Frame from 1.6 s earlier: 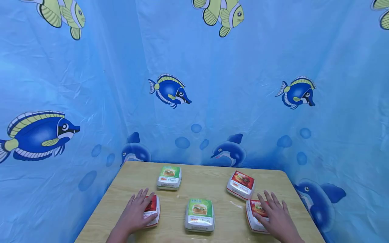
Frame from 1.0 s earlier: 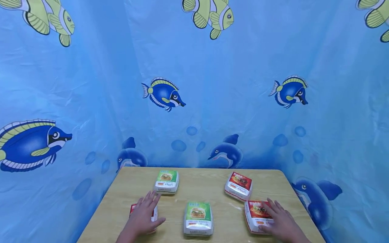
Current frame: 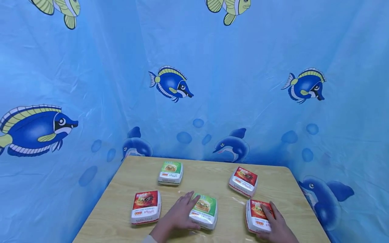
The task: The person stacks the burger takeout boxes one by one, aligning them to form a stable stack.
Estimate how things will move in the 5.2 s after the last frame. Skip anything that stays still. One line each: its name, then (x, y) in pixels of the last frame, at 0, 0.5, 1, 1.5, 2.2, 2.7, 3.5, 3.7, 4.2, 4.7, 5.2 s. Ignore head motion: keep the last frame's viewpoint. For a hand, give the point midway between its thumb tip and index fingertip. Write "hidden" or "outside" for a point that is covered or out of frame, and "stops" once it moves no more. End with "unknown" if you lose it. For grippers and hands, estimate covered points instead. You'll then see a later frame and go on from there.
green and white burger box: (203, 211) (204, 210) (201, 197) (202, 197) (203, 195) (201, 196) (210, 204) stops
red and white burger box: (260, 217) (255, 215) (252, 213) (242, 205) (224, 191) (215, 186) (206, 184) stops
left hand: (203, 211) (208, 213) (203, 199) (199, 199) (203, 196) (204, 194) (203, 187) (201, 187) (202, 187) (202, 189) (202, 190)
right hand: (262, 220) (257, 218) (256, 215) (247, 206) (231, 192) (222, 187) (213, 185) (214, 185) (215, 185) (216, 188) (218, 191)

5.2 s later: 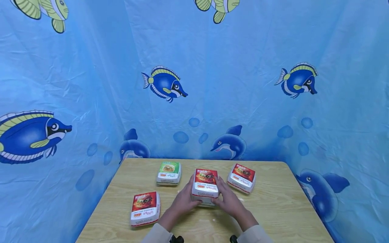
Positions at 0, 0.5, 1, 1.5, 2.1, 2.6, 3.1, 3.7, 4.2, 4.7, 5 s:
left hand: (201, 188) (201, 188) (200, 189) (201, 188) (202, 185) (202, 184) (202, 185) (201, 183) (202, 180) (205, 180) (206, 180)
right hand: (216, 188) (216, 189) (216, 187) (217, 186) (217, 184) (217, 183) (217, 184) (233, 184) (250, 179) stops

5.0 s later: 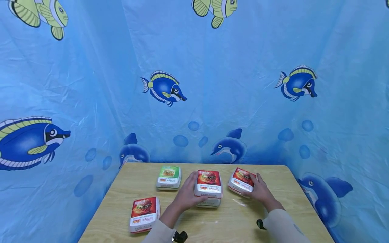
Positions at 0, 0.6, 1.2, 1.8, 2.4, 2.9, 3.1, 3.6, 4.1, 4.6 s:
red and white burger box: (243, 182) (241, 183) (239, 185) (240, 185) (238, 186) (238, 187) (238, 187) (238, 185) (237, 175) (231, 164)
right hand: (249, 183) (248, 186) (248, 187) (248, 188) (246, 190) (244, 191) (245, 191) (245, 189) (246, 178) (239, 167)

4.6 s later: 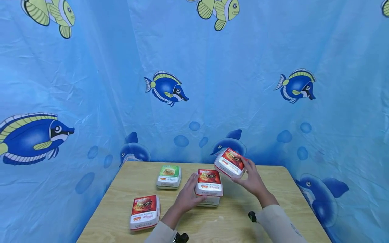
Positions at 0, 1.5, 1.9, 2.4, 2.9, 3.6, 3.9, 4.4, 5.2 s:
red and white burger box: (231, 163) (211, 171) (211, 171) (211, 171) (208, 171) stops
right hand: (239, 167) (222, 173) (221, 173) (221, 172) (217, 169) (216, 171) stops

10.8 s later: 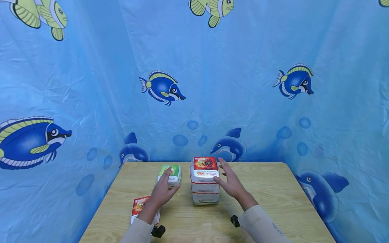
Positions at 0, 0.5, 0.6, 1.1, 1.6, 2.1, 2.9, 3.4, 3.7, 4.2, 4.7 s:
green and white burger box: (169, 175) (169, 175) (169, 175) (169, 176) (174, 176) (174, 176) (170, 160) (172, 151) (173, 148) (179, 149) (190, 149)
left hand: (178, 176) (167, 173) (166, 171) (171, 174) (175, 178) (175, 177) (169, 161) (169, 152) (171, 150) (177, 150) (187, 150)

